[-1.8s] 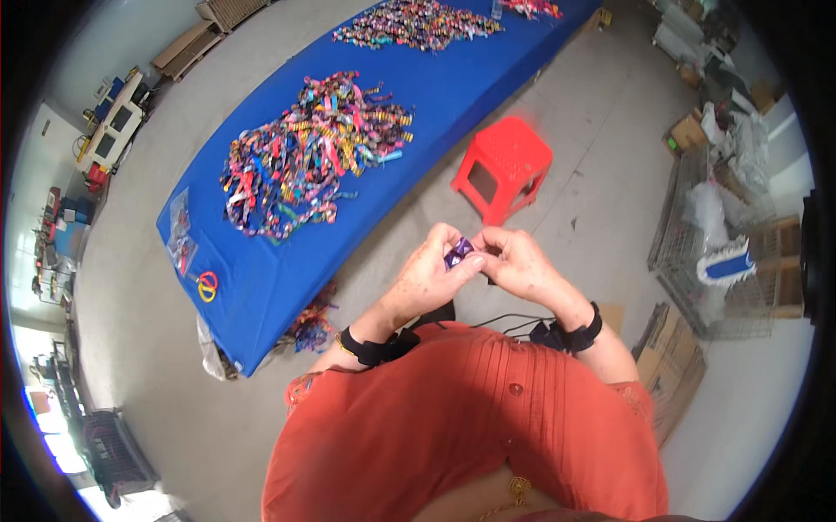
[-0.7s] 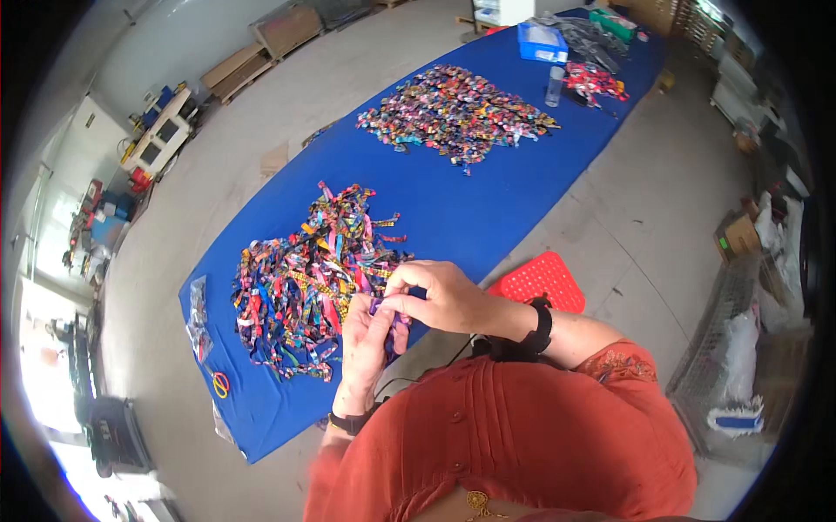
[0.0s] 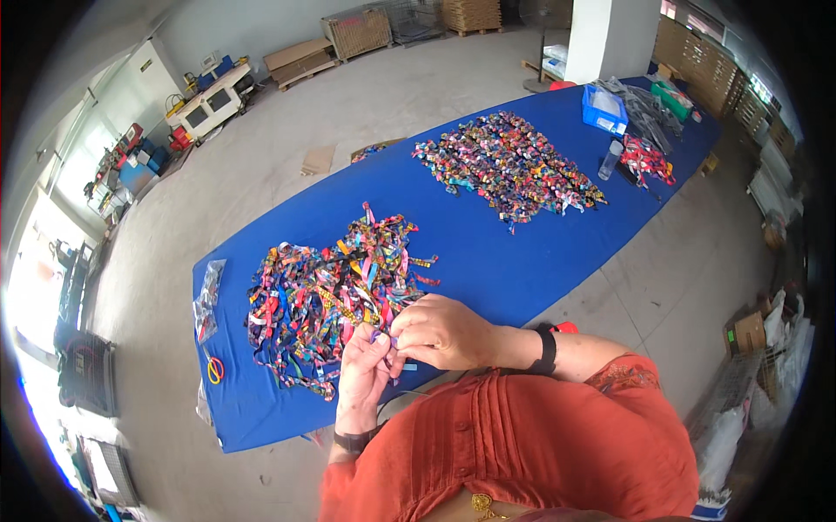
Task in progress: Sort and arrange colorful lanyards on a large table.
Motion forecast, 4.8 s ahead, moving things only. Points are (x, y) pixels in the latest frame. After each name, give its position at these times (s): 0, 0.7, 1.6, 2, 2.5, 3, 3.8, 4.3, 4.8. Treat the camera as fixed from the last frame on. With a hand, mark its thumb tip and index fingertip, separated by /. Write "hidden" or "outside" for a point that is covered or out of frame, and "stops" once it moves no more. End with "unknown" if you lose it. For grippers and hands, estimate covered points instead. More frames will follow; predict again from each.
purple patterned lanyard: (383, 341) (405, 306) (419, 325) (430, 320) (451, 263) (465, 256) (477, 288) (474, 265) (487, 204)
left hand: (382, 334)/(378, 334) (412, 310)/(392, 310) (428, 336)/(414, 338) (439, 327)/(423, 332) (454, 274)/(440, 276) (466, 266)/(453, 267) (477, 301)/(467, 300) (478, 277)/(467, 275) (488, 213)/(479, 211)
right hand: (405, 355)/(412, 349) (421, 315)/(413, 300) (434, 327)/(418, 311) (441, 325)/(433, 307) (459, 266)/(451, 253) (471, 255)/(463, 245) (487, 294)/(480, 281) (484, 271)/(479, 258) (499, 203)/(494, 197)

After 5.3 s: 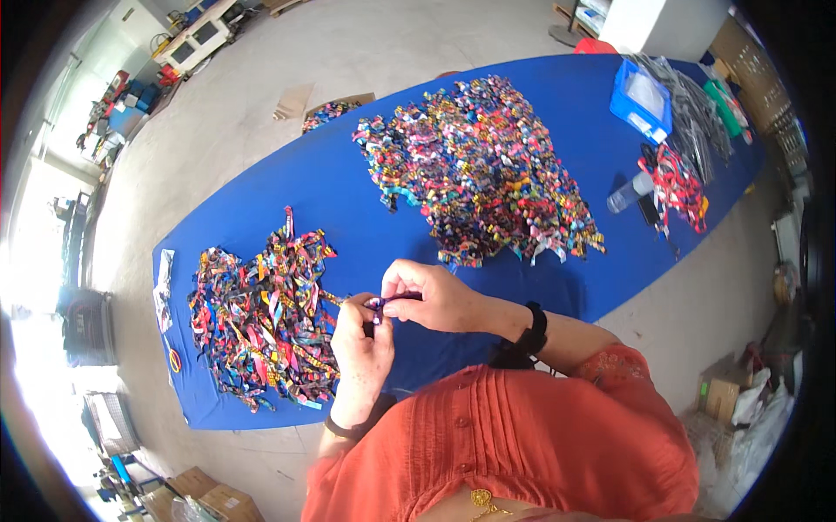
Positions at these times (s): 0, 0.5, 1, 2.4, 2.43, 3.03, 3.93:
purple patterned lanyard: (379, 304) (363, 323) (408, 300) (405, 325) (405, 326) (409, 344) (409, 318)
left hand: (382, 311)/(368, 315) (374, 325)/(355, 330) (417, 300)/(398, 302) (404, 323)/(402, 333) (404, 325)/(403, 335) (405, 347)/(401, 367) (400, 341)/(405, 353)
right hand: (391, 308)/(388, 294) (378, 327)/(386, 316) (418, 310)/(431, 299) (411, 327)/(407, 321) (411, 328)/(407, 322) (403, 326)/(422, 332) (397, 300)/(393, 301)

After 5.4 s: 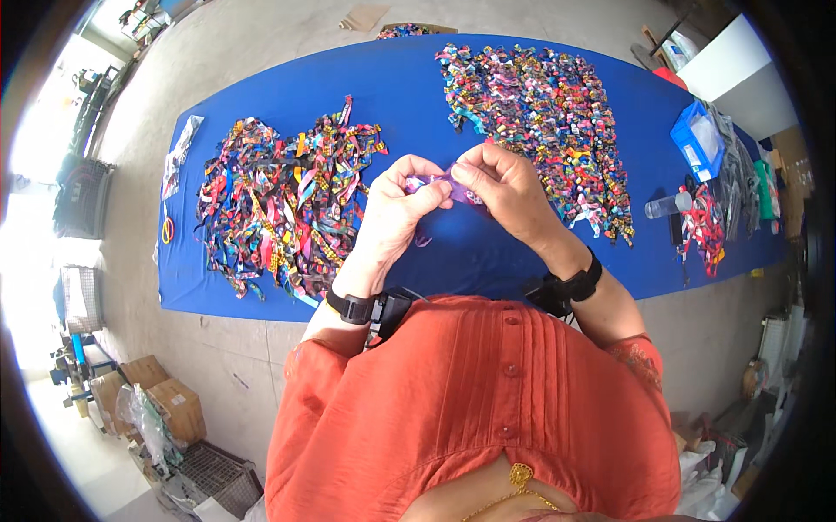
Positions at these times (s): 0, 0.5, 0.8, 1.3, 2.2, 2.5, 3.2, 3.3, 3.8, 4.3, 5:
purple patterned lanyard: (440, 187) (454, 192) (451, 197) (450, 193) (454, 185) (455, 187) (459, 208) (460, 211) (469, 196) (463, 203) (471, 223)
left hand: (448, 183)/(442, 174) (443, 185)/(440, 178) (451, 190)/(449, 182) (457, 192)/(450, 180) (440, 179)/(434, 178) (449, 183)/(437, 185) (457, 195)/(447, 191) (460, 200)/(449, 194) (466, 199)/(452, 190) (460, 199)/(451, 196) (469, 221)/(460, 218)
right hand: (460, 167)/(457, 172) (469, 182)/(461, 182) (470, 185)/(471, 186) (469, 184)/(466, 181) (472, 174)/(469, 178) (467, 197)/(465, 179) (470, 188)/(468, 195) (471, 190)/(468, 196) (478, 196)/(475, 195) (499, 216)/(501, 215) (504, 232)/(508, 243)

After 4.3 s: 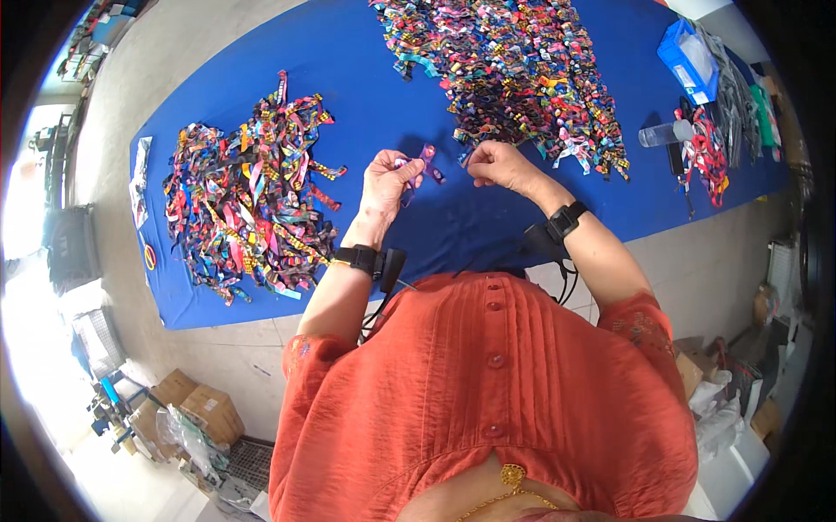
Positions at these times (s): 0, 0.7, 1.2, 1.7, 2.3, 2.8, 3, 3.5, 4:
purple patterned lanyard: (422, 164) (441, 178) (446, 183) (443, 179) (443, 169) (452, 179) (447, 174) (433, 169) (421, 171)
left hand: (418, 160)/(407, 159) (439, 176)/(428, 175) (441, 181)/(433, 177) (440, 173)/(430, 169) (439, 166)/(428, 164) (448, 174)/(435, 171) (444, 169)/(432, 168) (429, 164)/(417, 167) (417, 170)/(408, 170)
right hand: (468, 171)/(471, 169) (480, 182)/(487, 192) (482, 186)/(488, 194) (478, 178)/(482, 183) (474, 171)/(476, 172) (481, 173)/(489, 177) (480, 174)/(488, 177) (471, 175)/(473, 177) (461, 178)/(460, 182)

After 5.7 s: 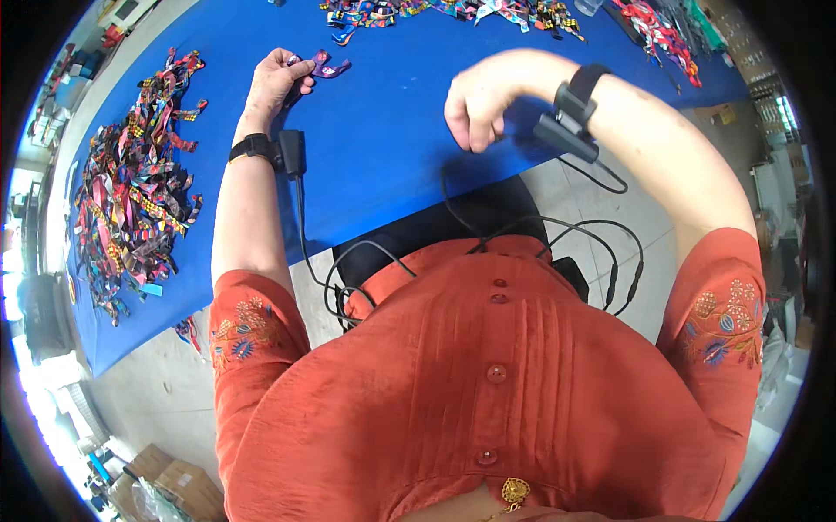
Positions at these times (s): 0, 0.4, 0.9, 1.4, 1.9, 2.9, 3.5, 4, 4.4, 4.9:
purple patterned lanyard: (323, 67) (328, 65) (329, 43) (321, 39) (326, 37) (333, 40) (346, 47) (351, 53) (352, 47) (336, 42)
left hand: (314, 60)/(299, 61) (316, 61)/(304, 61) (322, 36)/(313, 39) (315, 35)/(314, 38) (314, 38)/(306, 35) (325, 38)/(333, 37) (340, 42)/(349, 45) (350, 49)/(358, 50) (353, 50)/(359, 50) (332, 42)/(338, 41)
right hand: (474, 145)/(466, 139) (410, 116)/(429, 114) (329, 31)/(336, 36) (327, 29)/(331, 36) (334, 24)/(335, 36) (348, 19)/(350, 33) (346, 26)/(347, 33) (346, 38)/(348, 43) (347, 28)/(348, 35) (349, 30)/(349, 34)

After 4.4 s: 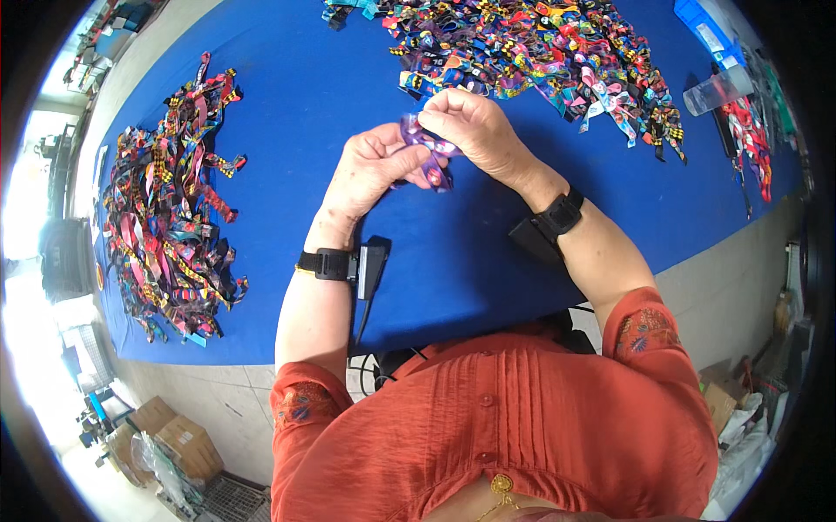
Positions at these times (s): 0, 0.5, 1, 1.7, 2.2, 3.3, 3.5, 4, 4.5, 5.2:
purple patterned lanyard: (426, 146) (407, 134) (399, 121) (374, 116) (344, 73) (330, 24) (334, 20) stops
teal patterned lanyard: (350, 5) (350, 5) (350, 5) (350, 5) (350, 5) (350, 5) (350, 5) (350, 5) (366, 17) (437, 112)
left hand: (427, 152)/(434, 146) (401, 132)/(408, 126) (391, 125)/(394, 119) (365, 115)/(380, 110) (339, 69)/(342, 68) (342, 21)/(333, 19) (344, 13)/(319, 12) (351, 25)/(349, 27) (359, 27)/(361, 24) (395, 106)/(403, 108)
right hand: (423, 117)/(422, 123) (425, 119)/(423, 121) (413, 137)/(413, 126) (413, 138)/(415, 139) (411, 128)/(403, 114) (413, 148)/(407, 139) (412, 150)/(407, 141) (411, 150)/(406, 145) (409, 149)/(402, 148) (438, 93)/(428, 98)

